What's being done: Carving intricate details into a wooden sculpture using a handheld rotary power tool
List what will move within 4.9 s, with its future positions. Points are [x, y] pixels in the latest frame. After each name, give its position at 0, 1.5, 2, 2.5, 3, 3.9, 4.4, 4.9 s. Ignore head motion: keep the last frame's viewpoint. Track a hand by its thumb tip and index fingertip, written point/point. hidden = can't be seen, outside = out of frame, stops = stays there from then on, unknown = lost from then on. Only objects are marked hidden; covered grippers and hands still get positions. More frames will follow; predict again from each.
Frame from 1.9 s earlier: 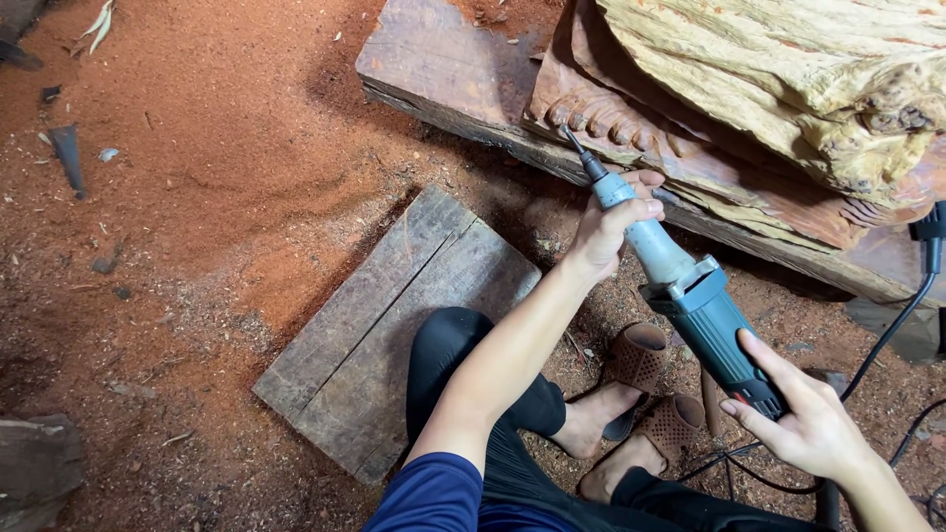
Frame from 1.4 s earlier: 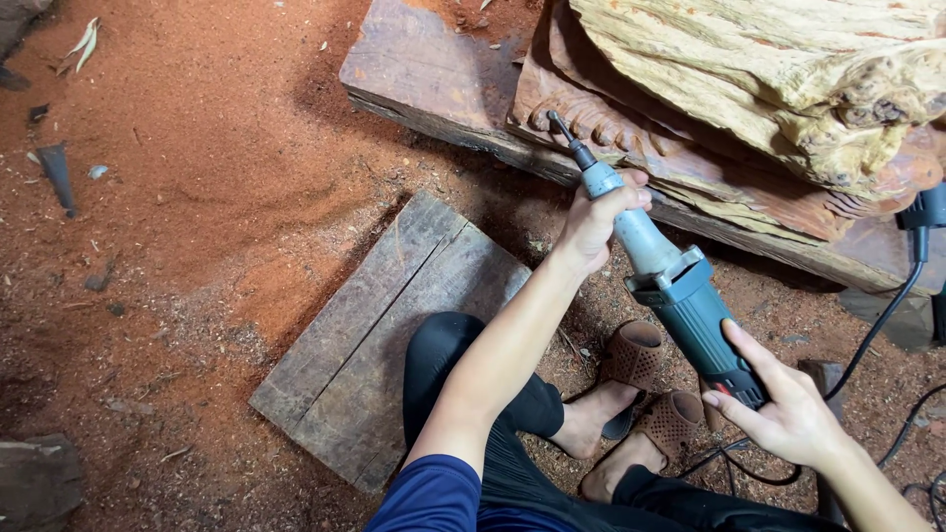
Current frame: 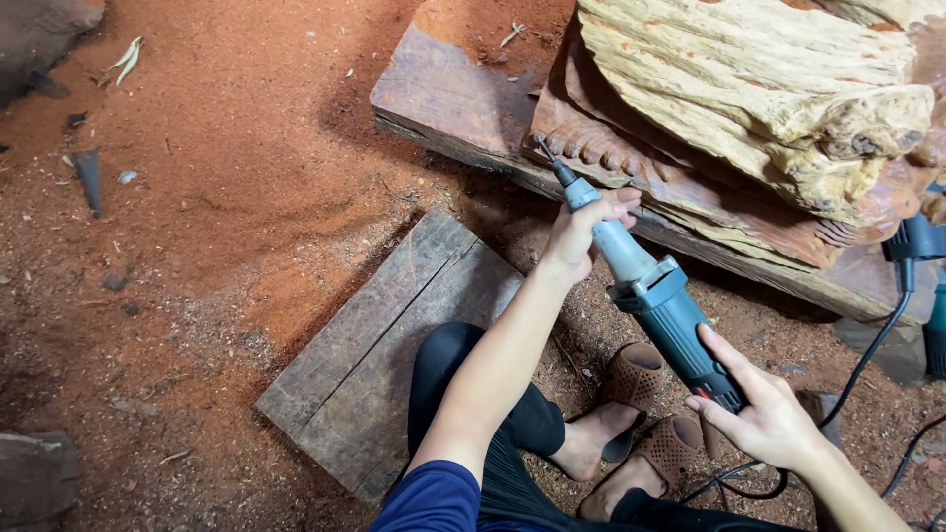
left hand: [621, 210]/[634, 195] [618, 219]/[631, 201] [619, 216]/[626, 209] [633, 207]/[636, 198] [637, 211]/[636, 201] [639, 211]/[636, 202] [625, 215]/[629, 201] [613, 222]/[612, 225]
right hand: [695, 404]/[705, 326] [699, 410]/[704, 336] [700, 410]/[706, 335] [699, 411]/[712, 333] [691, 414]/[707, 337] [668, 412]/[692, 339] [671, 407]/[687, 334] [698, 408]/[701, 332]

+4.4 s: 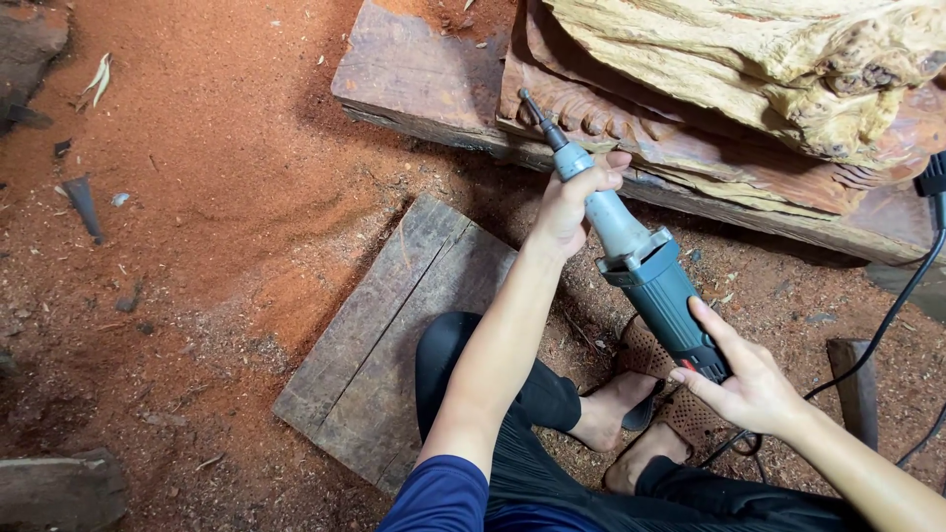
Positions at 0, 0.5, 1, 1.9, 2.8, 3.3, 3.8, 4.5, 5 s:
teal and silver die grinder: [639, 260] [645, 262] [652, 264] [651, 263] [626, 269] [564, 282] [578, 285] [596, 284] [601, 283]
left hand: [616, 180]/[620, 163] [603, 190]/[603, 192] [612, 188]/[625, 165] [610, 187]/[607, 188] [587, 193]/[618, 168] [548, 194]/[554, 191] [559, 197]/[592, 172] [573, 193]/[602, 159] [573, 195]/[601, 160]
right hand: [683, 378]/[696, 300] [710, 378]/[709, 299] [712, 381]/[713, 303] [709, 382]/[711, 301] [676, 393]/[683, 306] [589, 430]/[608, 329] [605, 436]/[621, 336] [633, 431]/[645, 333] [651, 429]/[654, 332]

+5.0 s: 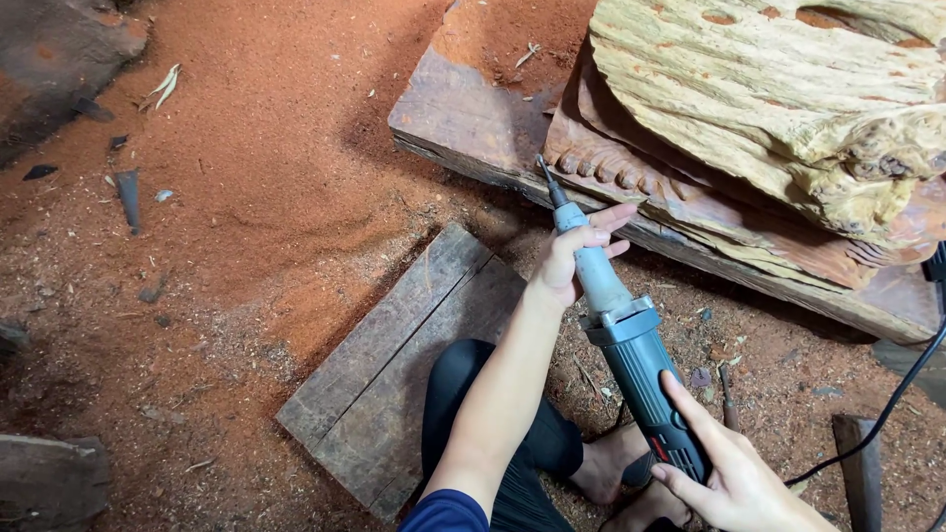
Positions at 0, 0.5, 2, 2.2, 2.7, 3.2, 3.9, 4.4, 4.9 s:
teal and silver die grinder: [621, 322] [626, 325] [647, 326] [650, 327] [662, 338] [664, 335] [674, 336] [678, 330] [684, 323]
left hand: [602, 237]/[629, 209] [607, 240]/[632, 210] [619, 242]/[635, 211] [625, 242]/[638, 211] [641, 255]/[653, 218] [644, 248]/[650, 217] [661, 251]/[654, 217] [662, 245]/[653, 218] [677, 237]/[661, 224]
right hand: [660, 472]/[669, 376] [666, 471]/[674, 378] [698, 466]/[696, 373] [699, 467]/[699, 375] [713, 477]/[713, 385] [712, 475]/[714, 383] [715, 472]/[720, 385] [727, 462]/[725, 375] [726, 456]/[731, 365]

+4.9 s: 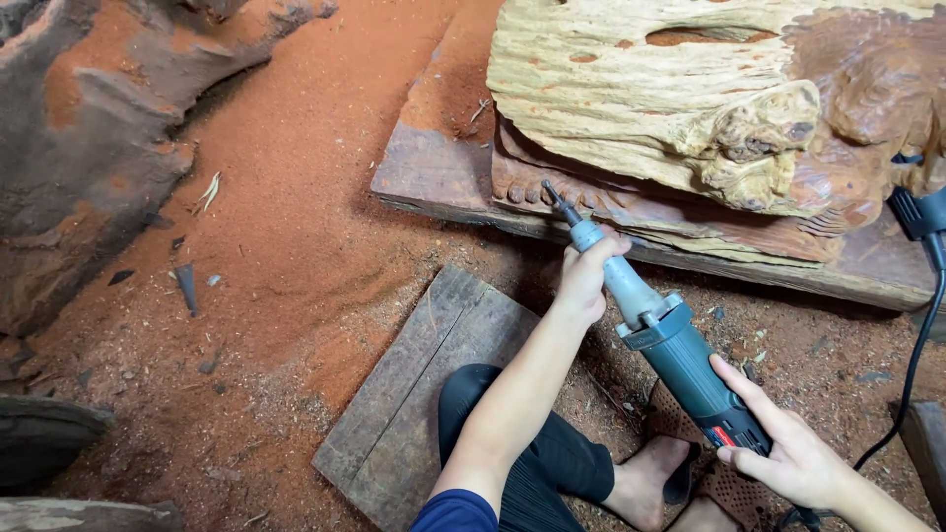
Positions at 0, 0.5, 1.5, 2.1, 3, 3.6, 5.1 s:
teal and silver die grinder: [655, 324] [657, 328] [667, 347] [678, 335] [697, 335] [692, 331] [669, 364]
left hand: [626, 245]/[613, 235] [621, 256]/[612, 238] [595, 271]/[603, 282] [632, 270]/[649, 244] [660, 259]/[654, 248] [667, 252]/[664, 239] [632, 298]/[623, 297]
right hand: [726, 454]/[716, 359] [731, 449]/[719, 362] [768, 486]/[752, 370] [748, 446]/[747, 348] [754, 454]/[764, 356] [737, 462]/[759, 364] [786, 484]/[772, 461]

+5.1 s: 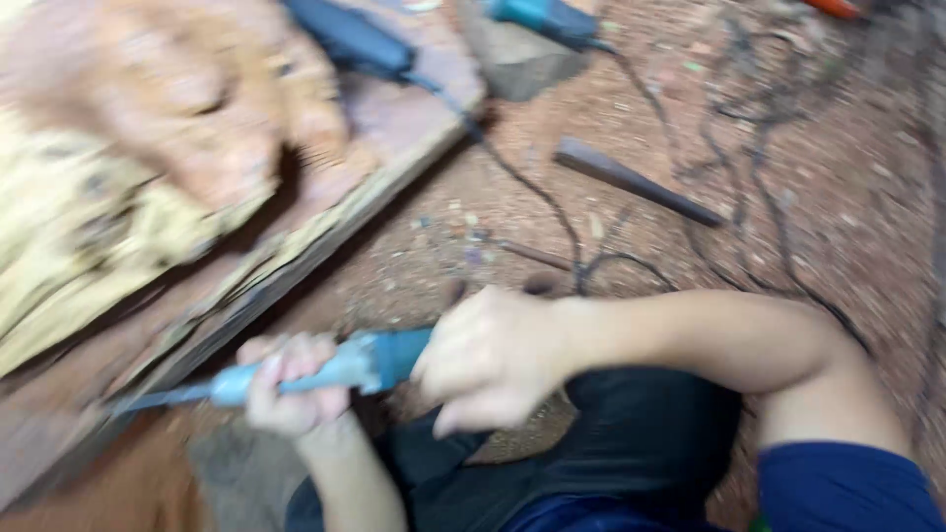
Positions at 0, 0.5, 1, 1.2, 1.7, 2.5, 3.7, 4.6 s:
teal and silver die grinder: [367, 364] [379, 339] [364, 333] [365, 331] [363, 327] [373, 326] [375, 324] [383, 320]
left hand: [277, 363]/[268, 372] [274, 310]/[273, 274] [269, 298]/[266, 286] [271, 290]/[270, 265] [263, 293]/[262, 274] [275, 293]/[271, 276] [287, 290]/[274, 271] [292, 288]/[274, 266]
right hand: [437, 429]/[434, 403] [488, 378]/[432, 301] [473, 381]/[419, 304] [471, 383]/[420, 305] [470, 375]/[416, 299] [477, 374]/[426, 300] [473, 376]/[424, 302] [480, 368]/[430, 296]

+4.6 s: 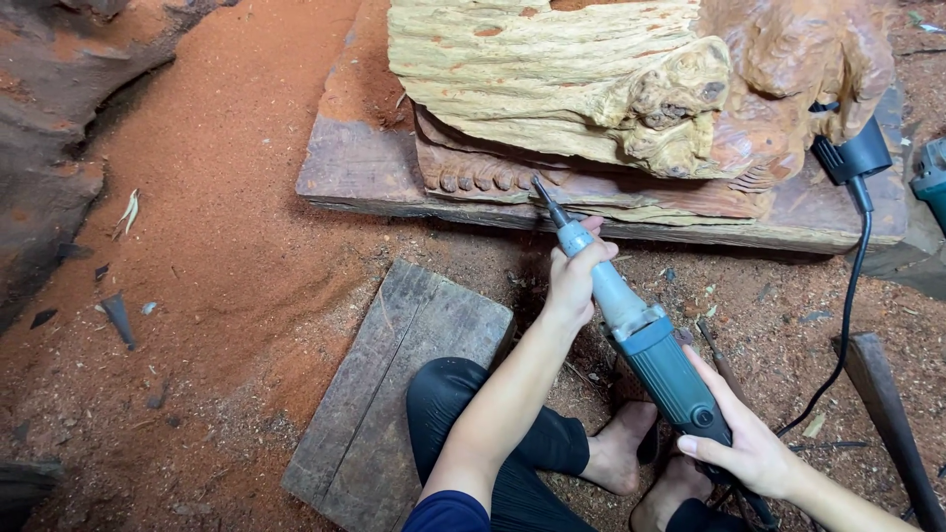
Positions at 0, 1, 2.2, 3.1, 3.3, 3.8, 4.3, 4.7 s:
teal and silver die grinder: [641, 331] [640, 330] [639, 337] [629, 327] [629, 327] [630, 334] [624, 334] [614, 332]
left hand: [612, 249]/[603, 222] [614, 246]/[605, 223] [612, 255]/[602, 226] [597, 251]/[589, 248] [593, 249]/[585, 229] [596, 253]/[568, 231] [593, 257]/[572, 228] [582, 257]/[574, 231]
right hand: [682, 442]/[689, 351] [677, 440]/[683, 349] [677, 439]/[679, 352] [674, 429]/[677, 339] [674, 428]/[674, 339] [667, 435]/[670, 347] [664, 433]/[668, 346] [655, 432]/[659, 342]

